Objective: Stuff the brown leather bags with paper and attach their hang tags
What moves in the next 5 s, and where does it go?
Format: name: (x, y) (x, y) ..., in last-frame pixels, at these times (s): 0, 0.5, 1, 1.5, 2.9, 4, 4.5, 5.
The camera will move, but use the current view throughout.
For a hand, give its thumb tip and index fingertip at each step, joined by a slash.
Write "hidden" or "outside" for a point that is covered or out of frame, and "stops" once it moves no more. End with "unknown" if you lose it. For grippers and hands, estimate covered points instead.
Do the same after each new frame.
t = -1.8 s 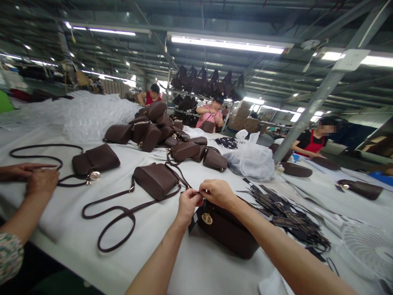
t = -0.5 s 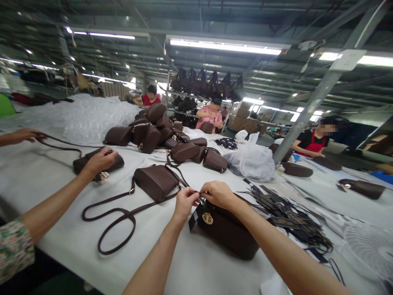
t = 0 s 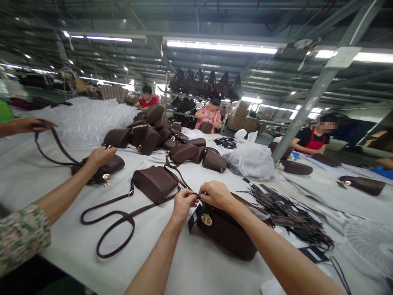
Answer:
brown leather bag with gold emblem: (227, 230) (227, 230) (228, 230) (228, 230) (225, 233) (214, 230) (227, 238) (235, 237)
black hang tag: (194, 219) (198, 213) hidden hidden hidden hidden hidden (167, 241)
left hand: (198, 195)/(196, 196) (200, 196)/(198, 195) (200, 193)/(199, 195) (199, 192)/(197, 196) (185, 189)/(189, 188) (178, 193)/(181, 192) (190, 200)/(191, 196) (160, 234)/(164, 230)
right hand: (202, 194)/(200, 196) (201, 195)/(201, 198) (201, 195)/(202, 198) (200, 195)/(201, 198) (196, 192)/(196, 198) (184, 197)/(183, 198) (195, 199)/(193, 199) (233, 220)/(223, 206)

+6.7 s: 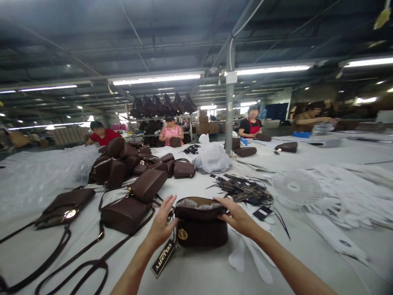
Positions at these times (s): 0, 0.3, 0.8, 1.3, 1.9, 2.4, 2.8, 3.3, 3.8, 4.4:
brown leather bag with gold emblem: (201, 224) (203, 233) (200, 229) (186, 221) (188, 226) (168, 232) (166, 237) (178, 228) (173, 225) (174, 227)
black hang tag: (163, 259) (163, 257) (158, 240) (149, 239) (137, 248) (128, 256) (122, 260) (129, 252) (134, 246) (135, 252)
left hand: (174, 218)/(177, 200) (167, 209)/(171, 223) (161, 157)/(167, 157) (176, 173)/(182, 171) (153, 166)/(149, 169) (147, 163)/(142, 167) (161, 166)/(160, 167) (162, 201)/(161, 206) (153, 165)/(154, 170) (129, 172)/(131, 177)
right hand: (224, 215)/(214, 199) (228, 228)/(219, 221) (224, 222)/(218, 215) (203, 185)/(202, 159) (221, 153)/(215, 153) (227, 169)/(220, 163) (146, 169)/(152, 169) (152, 149)/(152, 148) (162, 168)/(169, 170) (194, 195)/(195, 198)

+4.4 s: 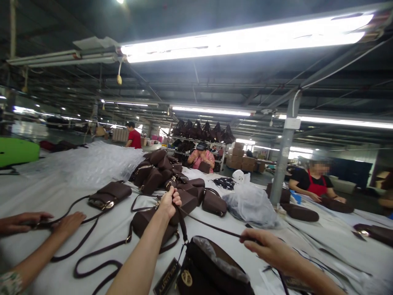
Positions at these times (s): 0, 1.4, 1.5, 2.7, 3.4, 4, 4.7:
brown leather bag with gold emblem: (214, 273) (215, 287) (214, 288) (220, 284) (225, 281) (232, 287) (229, 286)
black hang tag: (168, 278) (168, 280) (167, 282) (177, 278) (189, 275) (199, 280) (192, 280)
left hand: (176, 185)/(177, 190) (186, 186)/(186, 190) (193, 188)/(192, 192) (226, 238)/(228, 232) (228, 234)/(220, 231) (235, 241)/(223, 238) (234, 241)/(222, 236)
right hand: (244, 244)/(243, 248) (229, 226)/(227, 234) (232, 228)/(231, 235) (233, 221)/(227, 218) outside outside outside

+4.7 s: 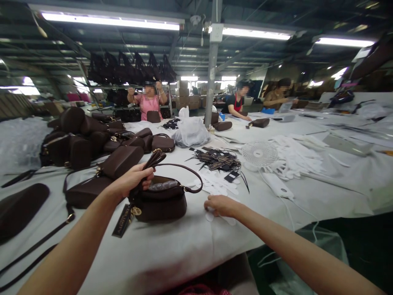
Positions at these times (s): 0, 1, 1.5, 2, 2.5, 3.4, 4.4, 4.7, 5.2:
brown leather bag with gold emblem: (160, 202) (152, 207) (144, 211) (152, 197) (154, 196) (161, 212) stops
black hang tag: (123, 220) (113, 226) hidden hidden hidden (108, 232) stops
white paper strip: (211, 215) (199, 182) (162, 194) (159, 186) (159, 190) (157, 173) (160, 177) (159, 182) (159, 181)
left hand: (159, 170)/(151, 172) (152, 169)/(149, 171) (149, 171)/(153, 170) unknown
right hand: (217, 214)/(205, 210) (199, 185)/(204, 194) (145, 175)/(152, 180) (150, 164)/(152, 173) (147, 166)/(150, 177) (160, 175)/(162, 184) (158, 178)/(161, 188) (159, 178)/(161, 188) (158, 172)/(159, 172)

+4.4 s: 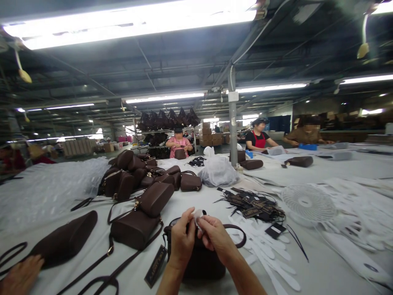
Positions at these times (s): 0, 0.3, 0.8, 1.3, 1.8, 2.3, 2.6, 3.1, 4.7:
brown leather bag with gold emblem: (200, 259) (200, 259) (199, 260) (197, 256) (194, 255) (195, 256) (193, 253) (194, 252) (195, 245)
black hang tag: (156, 266) (156, 266) (154, 267) (149, 270) (150, 269) (151, 269) (151, 268) (150, 261) (156, 251)
white paper strip: (198, 216) (197, 220) (197, 220) (193, 215) (189, 207) (190, 194) (183, 188) (189, 197) (189, 206)
left hand: (192, 220)/(194, 212) (190, 220)/(195, 214) (190, 222)/(196, 222) (187, 214)/(191, 216) (186, 214)/(187, 215) (187, 218)/(198, 205) (183, 212)/(190, 193) (189, 241)/(195, 230) (190, 248)/(197, 240)
right hand: (196, 217)/(198, 228) (197, 217)/(198, 228) (196, 211)/(195, 211) (190, 208)/(192, 211) (191, 192)/(189, 195) (189, 180)/(186, 183) (186, 202)/(190, 194) (194, 213)/(195, 215) (192, 223)/(193, 226)

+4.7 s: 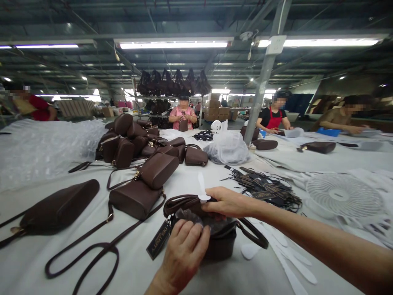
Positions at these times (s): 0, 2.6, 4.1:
black hang tag: (159, 240) hidden (153, 252)
left hand: (203, 240)/(211, 231) (208, 230)/(192, 222) (184, 208)/(193, 206)

